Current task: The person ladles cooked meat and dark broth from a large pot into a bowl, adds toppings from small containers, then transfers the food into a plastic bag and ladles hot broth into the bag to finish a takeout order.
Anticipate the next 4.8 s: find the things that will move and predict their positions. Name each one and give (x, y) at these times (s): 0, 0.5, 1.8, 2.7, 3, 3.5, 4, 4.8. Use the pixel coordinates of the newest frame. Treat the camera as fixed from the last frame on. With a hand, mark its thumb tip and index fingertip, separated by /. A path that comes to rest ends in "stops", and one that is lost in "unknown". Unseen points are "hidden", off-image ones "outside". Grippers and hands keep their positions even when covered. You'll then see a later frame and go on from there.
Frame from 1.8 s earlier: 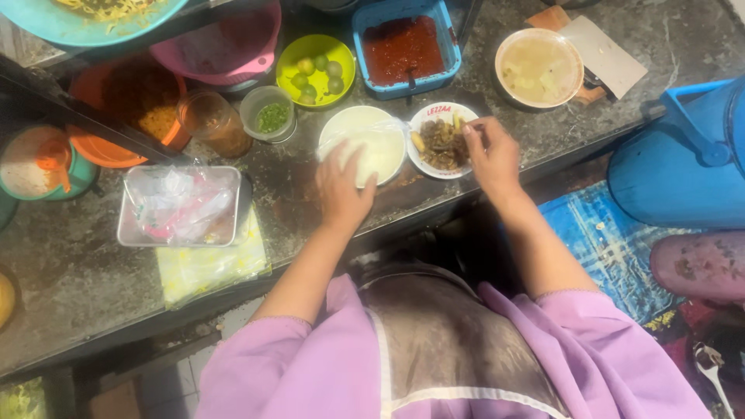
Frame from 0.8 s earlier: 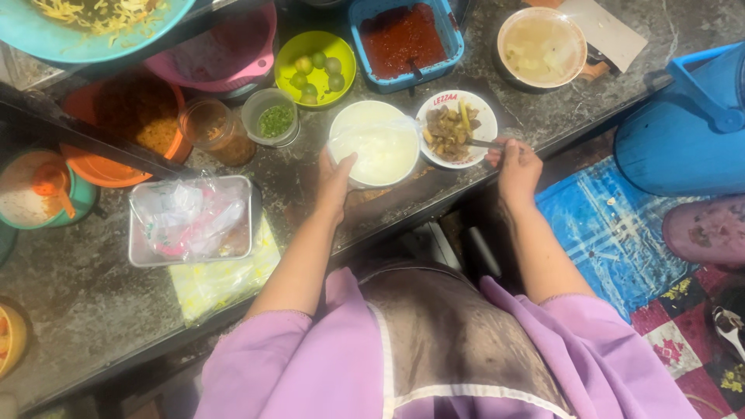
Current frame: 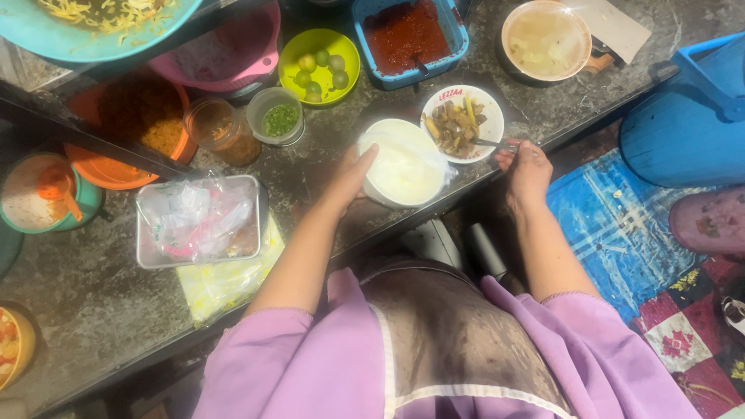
plain white bowl: (400, 163) (408, 174) (407, 174) (414, 173) (414, 173) (410, 177) (407, 177) (404, 177)
clear plastic bag: (403, 166) (409, 176) (408, 177) (415, 175) (415, 175) (411, 180) (409, 181) (405, 180)
metal spoon: (484, 143) (483, 145) (483, 148) (489, 142) (450, 173) (499, 140) (478, 151) (475, 150)
left hand: (375, 148)/(369, 142) (379, 148)/(382, 148) (378, 151)/(377, 150) (382, 146)/(387, 146) (383, 147)/(386, 146) (380, 154)/(381, 151) stops
right hand: (526, 141)/(512, 141) (522, 142)/(507, 143) (520, 147)/(504, 147) (545, 144)/(529, 143) (497, 172)/(484, 173) (511, 131)/(515, 136) (505, 152)/(493, 150) (501, 154)/(489, 151)

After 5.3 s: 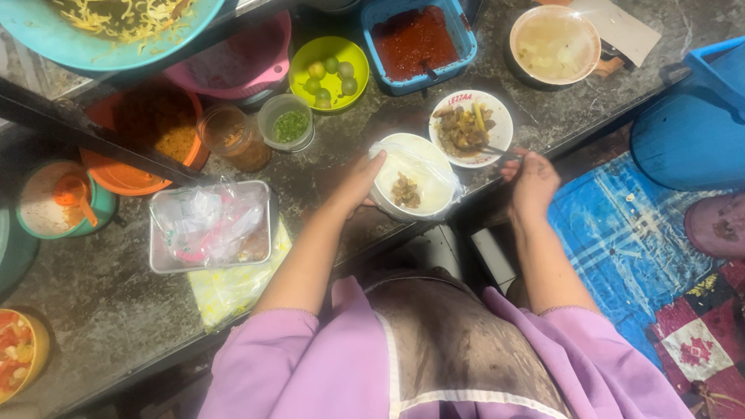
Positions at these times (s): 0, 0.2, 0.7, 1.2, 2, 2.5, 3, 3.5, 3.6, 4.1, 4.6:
plain white bowl: (412, 177) (407, 176) (412, 175) (415, 177) (415, 177) (398, 173) (398, 170) stops
clear plastic bag: (413, 180) (409, 179) (414, 179) (416, 181) (416, 181) (400, 178) (400, 175) stops
metal spoon: (491, 150) (504, 148) (488, 153) (491, 151) (502, 139) (489, 155) (488, 145) (480, 126) (474, 129) (497, 138) (500, 135)
left hand: (382, 155)/(384, 155) (378, 154)/(380, 155) (384, 153)/(384, 153) (387, 154)/(388, 153) (385, 158)/(386, 155) (365, 160)/(367, 158) (371, 155)/(373, 156) (370, 146)/(368, 145) (370, 145)/(368, 146) (373, 143)/(374, 146) (375, 144)/(375, 143)
right hand: (532, 150)/(517, 150) (533, 150)/(528, 151) (519, 158)/(508, 154) (528, 157)/(514, 154) (553, 141)/(540, 138) (525, 140)/(514, 147) (508, 145)/(499, 142) (487, 133)/(485, 124) (481, 139)/(480, 131) (523, 133)/(521, 136) (524, 155)/(522, 142)

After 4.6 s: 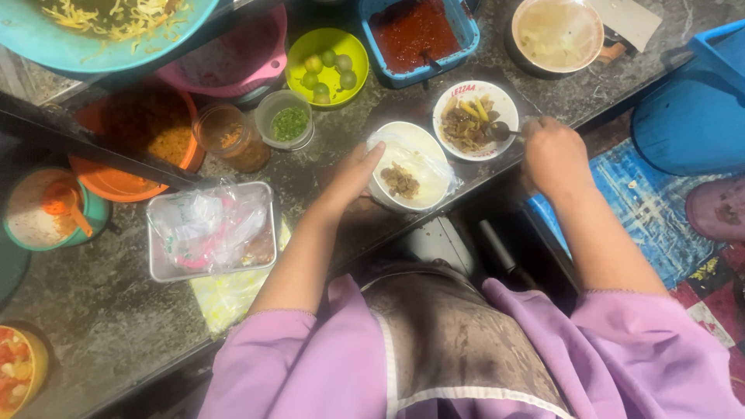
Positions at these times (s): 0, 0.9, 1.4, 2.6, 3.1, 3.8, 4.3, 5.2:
plain white bowl: (407, 166) (407, 165) (407, 166) (416, 161) (413, 164) (407, 165) (384, 156) (381, 149)
clear plastic bag: (409, 171) (408, 170) (408, 170) (417, 168) (414, 172) (408, 170) (386, 160) (384, 154)
metal spoon: (510, 133) (490, 146) (487, 132) (493, 126) (434, 163) (434, 179) (499, 129) (480, 128)
left hand: (381, 145)/(380, 143) (380, 145)/(377, 144) (379, 145)/(377, 146) (386, 145)/(381, 143) (384, 153)/(383, 148) (373, 166)/(370, 157) (355, 173)/(345, 166) (365, 173)/(343, 163)
right hand: (535, 152)/(532, 139) (516, 154)/(507, 148) (490, 149)/(491, 141) (465, 129)/(495, 121) (448, 171)/(439, 161) (446, 181)/(432, 178) (521, 120)/(519, 123) (498, 131)/(505, 124)

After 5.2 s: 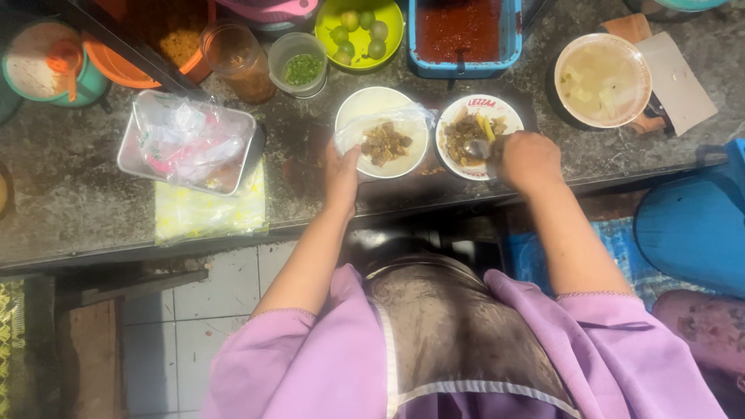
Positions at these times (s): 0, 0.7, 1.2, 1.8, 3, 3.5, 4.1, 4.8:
plain white bowl: (382, 132) (386, 129) (383, 125) (397, 162) (406, 157) (394, 149) (350, 134) (356, 120)
clear plastic bag: (383, 137) (386, 135) (384, 131) (402, 166) (409, 161) (395, 155) (352, 137) (357, 124)
metal spoon: (485, 149) (500, 142) (483, 150) (482, 156) (470, 149) (455, 138) (465, 154) (477, 174)
left hand: (356, 148)/(341, 131) (362, 144)/(343, 128) (357, 138)/(343, 121) (389, 124)/(389, 126) (393, 119)/(395, 120) (364, 131)/(368, 120) (321, 138)/(321, 130) (321, 129)/(314, 114)
right hand: (500, 159)/(511, 155) (518, 148)/(523, 150) (486, 160)/(487, 154) (487, 168)/(491, 161) (470, 152)/(497, 159) (493, 153)/(497, 144) (331, 63)/(330, 60) (324, 45)/(313, 43)

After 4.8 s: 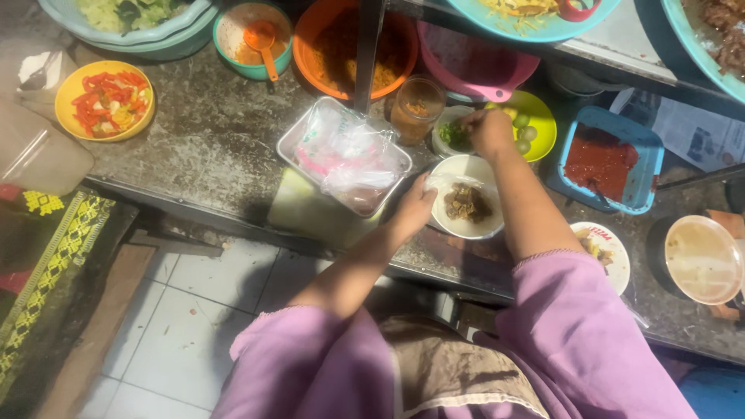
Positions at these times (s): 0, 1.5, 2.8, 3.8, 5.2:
plain white bowl: (467, 196) (467, 200) (474, 194) (538, 337) outside
clear plastic bag: (466, 199) (468, 204) (474, 200) (539, 340) outside
left hand: (434, 190)/(428, 173) (454, 197)/(447, 183) (448, 199)/(434, 177) (495, 321)/(514, 290) outside
right hand: (470, 126)/(461, 120) (420, 135)/(420, 130) (480, 178)/(477, 173) (569, 375)/(575, 357) outside

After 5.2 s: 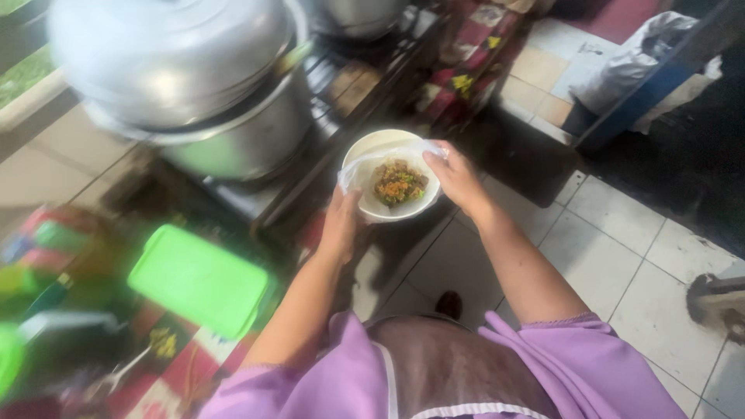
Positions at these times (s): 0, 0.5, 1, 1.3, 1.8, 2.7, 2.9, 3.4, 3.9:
plain white bowl: (391, 175) (482, 83) (488, 23) (482, 7) outside (383, 64) (353, 80) (329, 86) (344, 60)
clear plastic bag: (393, 176) (486, 80) (491, 18) (486, 4) outside (385, 65) (354, 81) (331, 87) (342, 62)
left hand: (356, 192)/(353, 173) (456, 93)/(452, 81) (465, 27)/(459, 17) (461, 13)/(454, 7) (462, 13)/(448, 8) (376, 90)/(353, 86) (346, 106)/(324, 104) (324, 112)/(305, 116) (334, 90)/(309, 75)
right hand: (427, 153)/(423, 145) (525, 53)/(515, 55) outside outside (507, 2)/outside outside outside outside outside

